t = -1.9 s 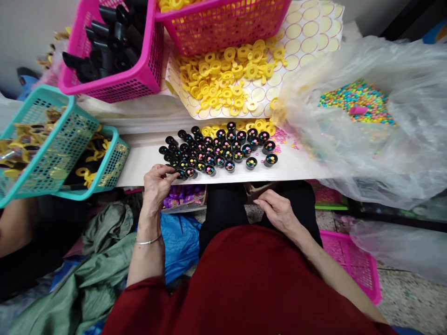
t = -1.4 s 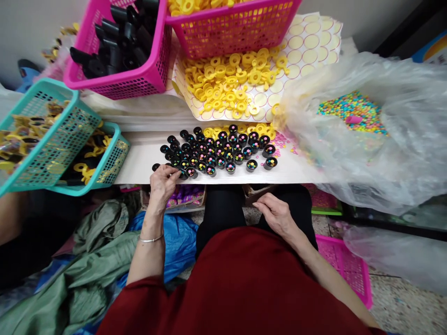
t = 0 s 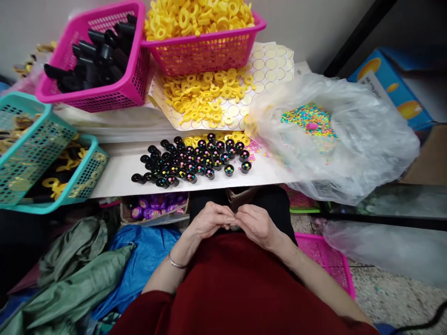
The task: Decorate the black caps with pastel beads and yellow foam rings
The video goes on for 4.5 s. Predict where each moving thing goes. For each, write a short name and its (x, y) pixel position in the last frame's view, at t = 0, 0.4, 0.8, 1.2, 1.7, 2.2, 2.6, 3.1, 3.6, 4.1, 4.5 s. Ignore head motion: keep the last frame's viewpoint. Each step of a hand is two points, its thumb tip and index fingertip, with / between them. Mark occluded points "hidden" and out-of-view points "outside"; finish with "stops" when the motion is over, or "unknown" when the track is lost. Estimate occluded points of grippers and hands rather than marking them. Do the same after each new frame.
left hand: (238, 220)/(236, 221) (158, 180)/(159, 181) (161, 180)/(162, 182) (161, 180)/(162, 183) (161, 180)/(160, 184) (162, 177)/(161, 179) (244, 189)/(247, 191) (266, 177)/(268, 175) (222, 184)/(228, 184) (141, 179)/(142, 178) (140, 175)/(142, 177)
right hand: (234, 220)/(236, 222) (249, 196)/(248, 200) (245, 200)/(245, 205) (244, 201)/(245, 206) (263, 163)/(259, 164) (267, 157)/(262, 156) (266, 156)/(260, 157) (262, 177)/(263, 175) (239, 187)/(241, 183) (264, 169)/(263, 168) (259, 168)/(258, 170)

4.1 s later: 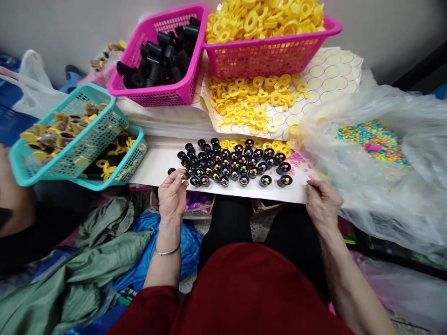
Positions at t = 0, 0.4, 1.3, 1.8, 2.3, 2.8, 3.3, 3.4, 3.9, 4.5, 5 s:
left hand: (182, 174)/(182, 173) (177, 169)/(178, 171) (183, 170)/(183, 170) (182, 173)/(181, 171) (252, 222)/(252, 211) (239, 210)/(241, 207) (181, 184)/(177, 182) (182, 186)/(177, 183) (169, 172)/(166, 171) (174, 169)/(172, 170) (174, 169)/(173, 170)
right hand: (307, 185)/(304, 183) (299, 182)/(296, 184) (300, 183)/(297, 183) (299, 187)/(297, 188) (254, 214)/(251, 215) (247, 211)/(247, 220) (255, 212)/(256, 219) stops

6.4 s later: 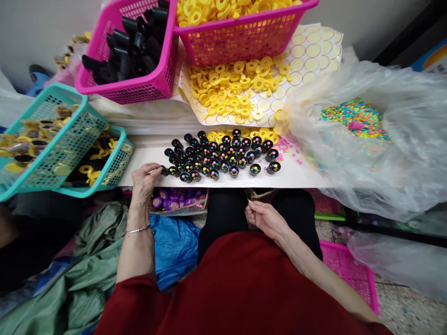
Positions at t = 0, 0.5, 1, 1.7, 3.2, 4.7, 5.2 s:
left hand: (162, 168)/(161, 168) (160, 168)/(159, 166) (161, 166)/(159, 165) (162, 162)/(160, 165) (265, 213)/(270, 207) (238, 197)/(235, 194) (170, 164)/(168, 164)
right hand: (247, 203)/(250, 208) (246, 203)/(249, 208) (246, 202)/(249, 207) (298, 165)/(293, 167) (263, 210)/(263, 208) (285, 172)/(281, 173) (286, 169)/(284, 173)

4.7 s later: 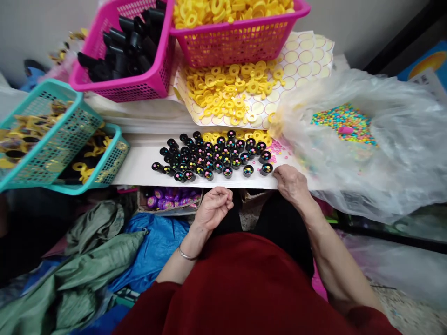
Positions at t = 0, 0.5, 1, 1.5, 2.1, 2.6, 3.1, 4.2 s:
left hand: (229, 197)/(226, 194) (164, 163)/(162, 163) (174, 163)/(174, 163) (175, 163)/(174, 164) (175, 162)/(174, 163) (177, 164)/(176, 165) (251, 215)/(256, 213) (242, 213)/(241, 219)
right hand: (277, 174)/(273, 175) (278, 171)/(277, 175) (278, 171)/(277, 175) (278, 171)/(277, 175) (281, 169)/(277, 173) (279, 175)/(279, 179) (249, 211)/(252, 214) (243, 211)/(243, 209)

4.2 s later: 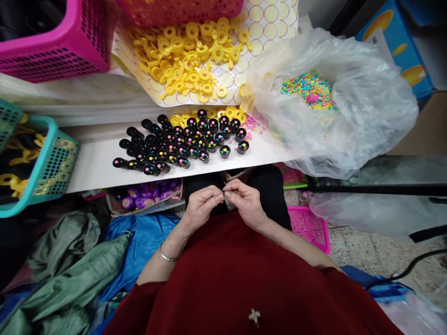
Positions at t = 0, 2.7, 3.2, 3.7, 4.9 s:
left hand: (223, 196)/(224, 202) (151, 148)/(152, 150) (153, 147)/(152, 149) (140, 146)/(141, 147) (261, 159)/(263, 158)

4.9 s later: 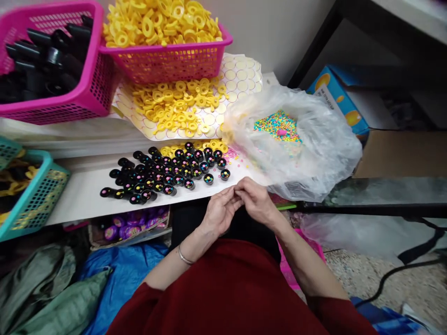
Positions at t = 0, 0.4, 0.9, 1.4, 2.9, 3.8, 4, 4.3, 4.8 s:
small bunch of pink beads: (235, 193) (230, 208) hidden hidden hidden hidden hidden hidden (154, 217)
left hand: (235, 188)/(238, 187) (229, 200)/(231, 198) (219, 209)/(218, 205) (211, 209)/(209, 208) (161, 205)/(167, 203) (168, 216)/(172, 215) (168, 215)/(172, 215) (161, 211)/(168, 211) (135, 204)/(160, 199)
right hand: (238, 190)/(235, 193) (234, 206)/(231, 204) (219, 210)/(213, 206) (214, 208)/(207, 210) (167, 198)/(172, 205) (148, 175)/(155, 178) (149, 175)/(155, 178) (143, 175)/(150, 177) (162, 216)/(164, 217)

